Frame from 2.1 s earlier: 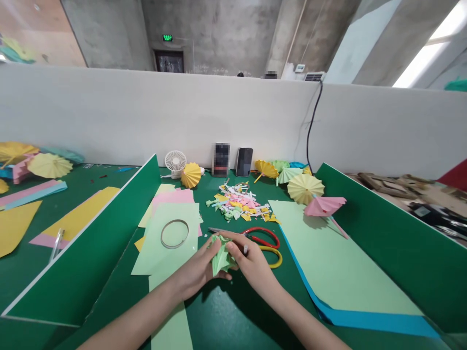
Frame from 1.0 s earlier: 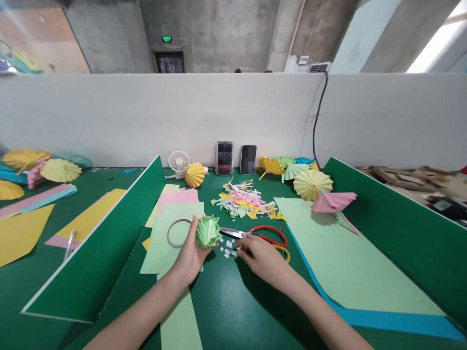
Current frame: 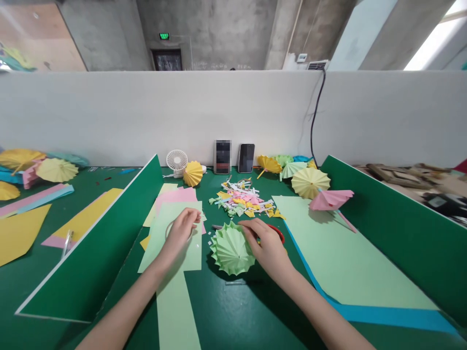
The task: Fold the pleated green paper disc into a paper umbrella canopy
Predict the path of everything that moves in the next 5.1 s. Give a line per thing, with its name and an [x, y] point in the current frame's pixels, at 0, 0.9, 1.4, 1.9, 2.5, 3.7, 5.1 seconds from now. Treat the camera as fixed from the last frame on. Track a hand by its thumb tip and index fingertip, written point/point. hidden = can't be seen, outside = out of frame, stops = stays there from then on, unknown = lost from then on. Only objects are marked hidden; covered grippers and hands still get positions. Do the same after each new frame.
pleated green paper disc: [232, 249] [234, 273] [234, 273] [234, 273] [234, 273] [256, 323] [233, 260]
thin tape roll: [179, 231] [209, 211] [221, 215] [217, 227] [200, 211] [192, 227] [192, 227]
left hand: [198, 214]/[203, 219] [207, 220]/[208, 223] [221, 240]/[232, 236] [224, 247]/[232, 248] [200, 220]/[204, 228] [227, 243]/[216, 256] [228, 249]/[227, 239]
right hand: [244, 228]/[237, 227] [237, 231]/[231, 230] [240, 237]/[229, 225] [234, 248]/[225, 247] [257, 224]/[254, 225] [255, 301]/[221, 245] [239, 236]/[234, 219]

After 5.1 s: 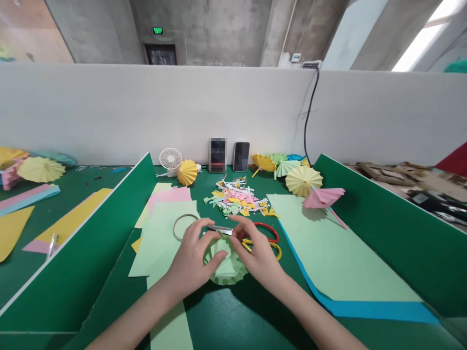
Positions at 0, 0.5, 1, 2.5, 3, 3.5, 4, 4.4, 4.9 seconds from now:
pleated green paper disc: [226, 262] [222, 258] [221, 250] [217, 240] [220, 253] [223, 266] [219, 264] [219, 256] [222, 252]
left hand: [222, 250]/[221, 239] [215, 242]/[219, 245] [212, 242]/[218, 244] [213, 243]/[214, 252] [215, 246]/[219, 251] [221, 251]/[222, 248] [223, 252]/[225, 249] [216, 247]/[216, 249] [218, 245]/[217, 249]
right hand: [233, 237]/[228, 219] [232, 239]/[227, 223] [232, 239]/[227, 236] [238, 223]/[238, 212] [231, 231]/[230, 221] [228, 247]/[225, 229] [229, 248]/[221, 231] [228, 245]/[224, 229] [226, 240]/[225, 245]

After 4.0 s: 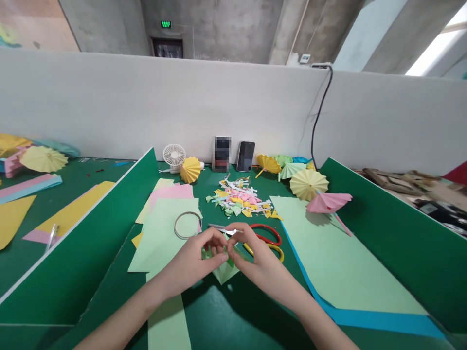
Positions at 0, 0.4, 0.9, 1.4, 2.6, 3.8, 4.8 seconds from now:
pleated green paper disc: [224, 265] [223, 257] [226, 254] [225, 256] [221, 247] [223, 256] [222, 253]
left hand: [226, 252]/[229, 250] [219, 247]/[219, 250] [221, 245]/[219, 249] [220, 248]/[222, 251] [218, 243]/[218, 247] [220, 252]/[222, 255] [218, 249]/[220, 252]
right hand: [233, 249]/[225, 231] [232, 246]/[228, 229] [230, 241]/[229, 246] [230, 246]/[226, 252] [229, 248]/[221, 238] [232, 253]/[231, 256] [230, 248]/[226, 251]

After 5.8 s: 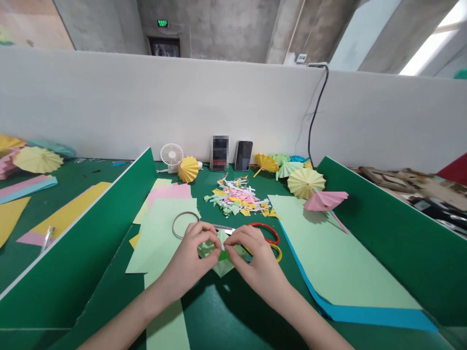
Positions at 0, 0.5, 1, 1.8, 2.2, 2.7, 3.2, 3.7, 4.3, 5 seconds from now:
pleated green paper disc: [222, 255] [222, 254] [214, 231] [216, 232] [219, 244] [220, 246] [220, 246] [220, 247] [219, 249] [221, 254]
left hand: [217, 248]/[219, 251] [218, 248]/[219, 252] [206, 230]/[207, 234] [205, 228]/[207, 232] [212, 239]/[214, 243] [214, 240]/[215, 245] [214, 240]/[215, 245] [215, 241]/[216, 245] [215, 238]/[214, 244] [216, 243]/[218, 247]
right hand: [229, 245]/[225, 249] [230, 244]/[227, 250] [244, 236]/[244, 246] [241, 235]/[237, 241] [237, 239]/[223, 232] [232, 243]/[219, 236] [232, 241]/[221, 237] [231, 242]/[219, 239] [236, 246]/[219, 240] [234, 247]/[215, 241]

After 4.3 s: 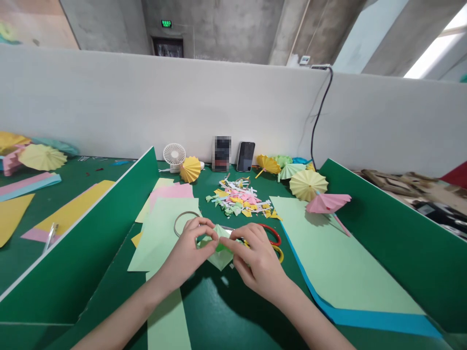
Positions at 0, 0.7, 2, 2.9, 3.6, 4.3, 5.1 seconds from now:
pleated green paper disc: [221, 249] [223, 254] [216, 238] [225, 276] [222, 276] [228, 289] [228, 296]
left hand: [217, 239]/[216, 244] [218, 243]/[220, 247] [213, 241]/[220, 237] [222, 247]/[222, 251] [221, 244]/[222, 248] [220, 246]/[223, 250] [220, 249]/[221, 253]
right hand: [238, 247]/[221, 241] [236, 248]/[217, 242] [231, 244]/[231, 243] [236, 242]/[235, 243] [232, 243]/[227, 246] [232, 249]/[232, 253] [231, 249]/[231, 252]

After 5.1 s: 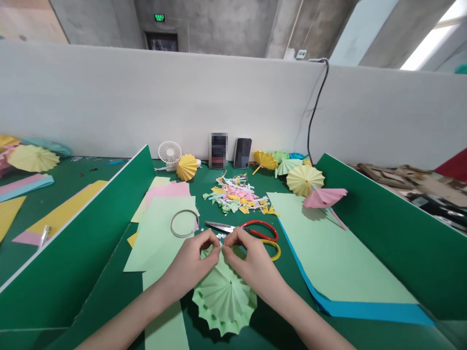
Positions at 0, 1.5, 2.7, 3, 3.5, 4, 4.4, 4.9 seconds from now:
pleated green paper disc: [225, 294] [231, 275] [225, 269] [225, 263] [224, 264] [224, 249] [230, 227] [228, 226]
left hand: [216, 247]/[218, 250] [224, 243]/[221, 250] [217, 237]/[219, 245] [217, 239]/[219, 236] [214, 238]/[214, 247] [211, 230]/[211, 239] [213, 232]/[213, 240] [214, 233]/[214, 240]
right hand: [228, 246]/[227, 250] [228, 243]/[228, 246] [222, 246]/[220, 242] [222, 251]/[217, 241] [222, 250]/[215, 242] [218, 250]/[217, 241] [229, 238]/[220, 236] [231, 238]/[220, 236]

